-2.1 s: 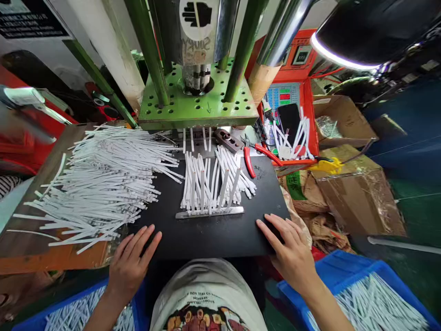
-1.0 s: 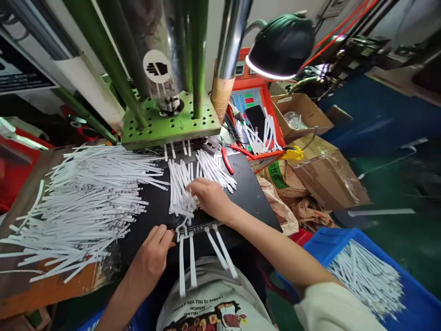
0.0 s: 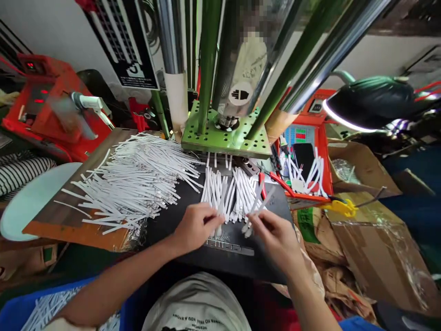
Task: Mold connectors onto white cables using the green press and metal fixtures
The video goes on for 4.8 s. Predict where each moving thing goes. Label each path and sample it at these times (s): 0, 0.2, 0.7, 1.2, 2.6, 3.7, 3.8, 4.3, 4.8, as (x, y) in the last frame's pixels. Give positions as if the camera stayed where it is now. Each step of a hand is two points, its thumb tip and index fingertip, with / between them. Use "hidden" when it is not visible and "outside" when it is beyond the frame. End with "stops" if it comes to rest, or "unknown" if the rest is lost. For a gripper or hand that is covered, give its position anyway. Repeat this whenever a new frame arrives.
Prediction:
slotted metal fixture bar: (227, 246) (227, 246) (227, 246) (227, 246) (227, 246) (219, 243) stops
slotted metal fixture bar: hidden hidden hidden hidden hidden (224, 140) (224, 140) (225, 161) (227, 180)
short white cable: hidden hidden hidden (146, 228) (219, 259) (217, 253) (216, 255) (219, 246) (219, 246)
short white cable: hidden hidden hidden hidden (253, 268) (256, 281) (253, 276) (229, 256) (229, 256)
short white cable: hidden hidden hidden hidden hidden (210, 265) (210, 258) (210, 247) (210, 247)
short white cable: hidden hidden hidden hidden hidden (261, 281) (258, 276) (237, 257) (237, 257)
left hand: (223, 216)/(212, 230) (217, 189)/(210, 199) (193, 195)/(191, 200) (164, 188)/(167, 177) (173, 204)/(174, 206) (203, 247)/(208, 247) (202, 246)/(208, 248) (207, 136)/(214, 128) (196, 179)/(203, 177)
right hand: (250, 218)/(255, 233) (249, 198)/(255, 207) (193, 176)/(194, 178) (196, 185)/(193, 185) (194, 196)/(190, 194) (242, 257)/(233, 256) (243, 253)/(233, 255) unknown

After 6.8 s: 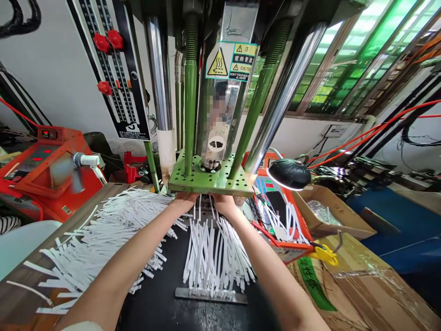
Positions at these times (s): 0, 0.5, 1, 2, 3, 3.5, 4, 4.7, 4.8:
slotted metal fixture bar: (211, 295) (211, 295) (211, 295) (207, 319) (219, 319) (208, 326) (208, 326) (203, 319) (210, 323)
short white cable: (215, 209) (215, 209) (215, 209) outside outside hidden hidden hidden hidden
short white cable: hidden hidden hidden hidden hidden hidden hidden (246, 291) (252, 323)
left hand: (198, 199)/(201, 192) outside/(165, 303) outside/(155, 312) (178, 315)/(185, 306) outside/(213, 317) (209, 254)/(200, 267) (138, 263)/(142, 266) (184, 297)/(191, 294) (198, 318)/(203, 316)
right hand: (215, 195)/(207, 185) outside/(265, 322) outside/(266, 316) (241, 317)/(228, 312) outside/(246, 315) (229, 252)/(240, 263) (180, 239)/(179, 240) (224, 318)/(220, 320) (223, 329)/outside

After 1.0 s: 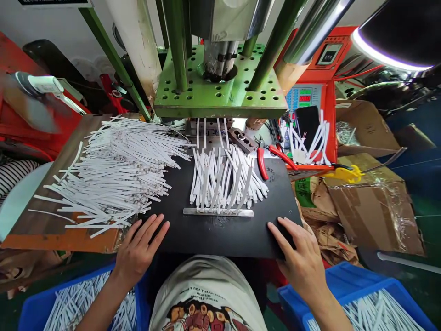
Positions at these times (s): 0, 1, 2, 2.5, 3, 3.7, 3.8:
slotted metal fixture bar: (218, 212) (215, 227) (226, 229) (216, 235) (216, 235) (211, 230) (218, 231)
short white cable: hidden (199, 259) (210, 263) hidden hidden hidden hidden
short white cable: (246, 187) (252, 256) (248, 253) hidden hidden hidden hidden
short white cable: hidden hidden hidden hidden hidden (258, 212) (260, 234)
left hand: (149, 237)/(168, 224) (188, 227)/(194, 220) (205, 244)/(221, 236) (216, 181)/(207, 193) (140, 194)/(146, 196) (190, 220)/(198, 218) (207, 231)/(211, 229)
right hand: (286, 246)/(273, 225) (248, 227)/(235, 224) (266, 240)/(254, 228) (240, 178)/(251, 187) (183, 170)/(182, 171) (231, 229)/(227, 230) (230, 236)/(225, 237)

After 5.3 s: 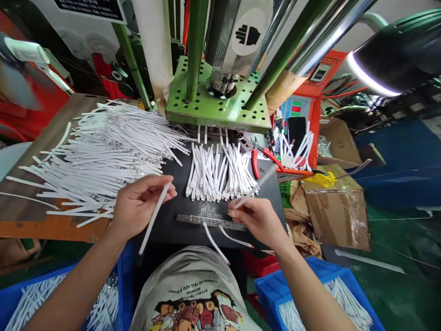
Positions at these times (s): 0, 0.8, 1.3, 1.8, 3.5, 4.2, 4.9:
slotted metal fixture bar: hidden (218, 106) (219, 110) (219, 114) (216, 206) stops
short white cable: (236, 239) (231, 239) (225, 237) stops
short white cable: (154, 217) (194, 241) stops
short white cable: (256, 187) (255, 252) (245, 243) stops
left hand: (168, 192)/(174, 184) (197, 222)/(201, 223) (188, 127)/(197, 123) (190, 123)/(194, 115) (197, 124)/(194, 115) (177, 190)/(189, 174) (141, 227)/(168, 216)
right hand: (228, 208)/(231, 214) (230, 228)/(230, 235) unknown

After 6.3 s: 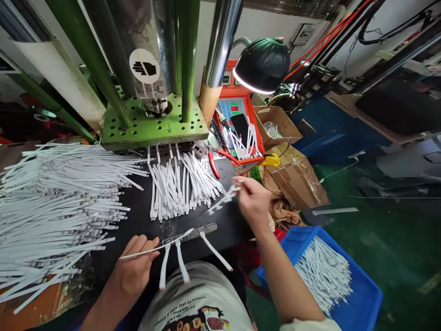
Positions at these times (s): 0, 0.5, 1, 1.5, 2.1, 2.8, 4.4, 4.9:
short white cable: hidden hidden hidden hidden (150, 299) (206, 256) (192, 264) (188, 262)
short white cable: hidden hidden hidden hidden (210, 216) (226, 265) (217, 251) (211, 253)
short white cable: hidden hidden hidden hidden hidden hidden (229, 255) (218, 250)
left hand: (154, 249)/(161, 241) (174, 257)/(172, 233) (173, 183)/(166, 191) (96, 246)/(107, 242) (154, 235)/(160, 229) (174, 247)/(178, 243) (164, 248)/(170, 246) (134, 157)/(143, 151)
right hand: (239, 187)/(231, 182) (218, 244)/(206, 233) (192, 180)/(198, 183) (140, 189)/(144, 192) (198, 236)/(193, 239) (196, 243)/(187, 243) (202, 240)/(195, 241) (188, 142)/(185, 143)

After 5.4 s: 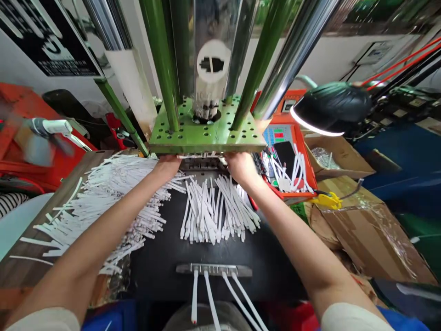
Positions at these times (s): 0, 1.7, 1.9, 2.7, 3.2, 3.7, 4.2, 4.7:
slotted metal fixture bar: hidden (215, 250) (215, 250) (215, 250) (215, 250) (215, 250) (214, 273) (216, 270)
white plastic runner scrap: hidden hidden hidden hidden hidden hidden (216, 272) (244, 240)
short white cable: (212, 302) (196, 169) (197, 166) (198, 174) (198, 174) (198, 174) hidden hidden
short white cable: (240, 302) (209, 168) (208, 166) (210, 174) (210, 174) (210, 174) hidden hidden
short white cable: (195, 296) (190, 169) (190, 167) (192, 175) (192, 175) (192, 175) hidden hidden
short white cable: (250, 302) (214, 168) (214, 165) (216, 173) (216, 173) (216, 173) hidden hidden

